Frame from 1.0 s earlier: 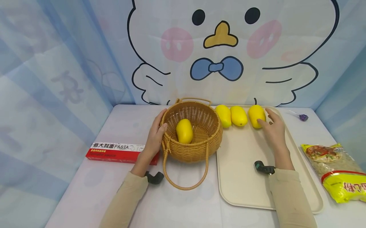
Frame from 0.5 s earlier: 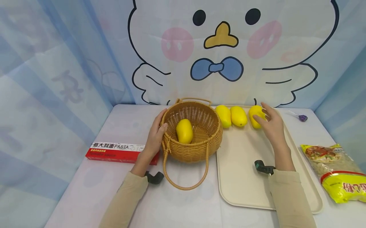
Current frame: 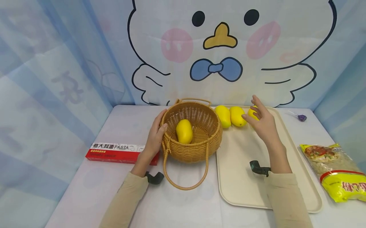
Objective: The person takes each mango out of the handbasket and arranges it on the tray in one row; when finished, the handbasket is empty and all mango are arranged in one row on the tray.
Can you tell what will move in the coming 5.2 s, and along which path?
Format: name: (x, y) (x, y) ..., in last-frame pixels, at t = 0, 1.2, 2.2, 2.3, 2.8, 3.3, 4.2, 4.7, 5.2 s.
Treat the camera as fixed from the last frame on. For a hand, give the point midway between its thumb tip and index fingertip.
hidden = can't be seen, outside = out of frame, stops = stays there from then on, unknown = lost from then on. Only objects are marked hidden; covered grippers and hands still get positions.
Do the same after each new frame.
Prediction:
right hand: (248, 105) (205, 113) (185, 123) (184, 124) (184, 131) (185, 131) stops

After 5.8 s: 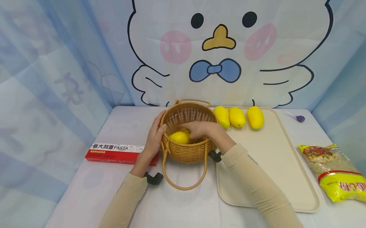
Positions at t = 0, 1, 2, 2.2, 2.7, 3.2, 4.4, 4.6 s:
yellow mango: (180, 137) (178, 134) (182, 121) (184, 118) (200, 106) (221, 103) (267, 106) (269, 108)
right hand: (185, 132) (182, 133) (185, 120) (188, 117) (205, 108) (225, 105) (270, 105) (273, 107)

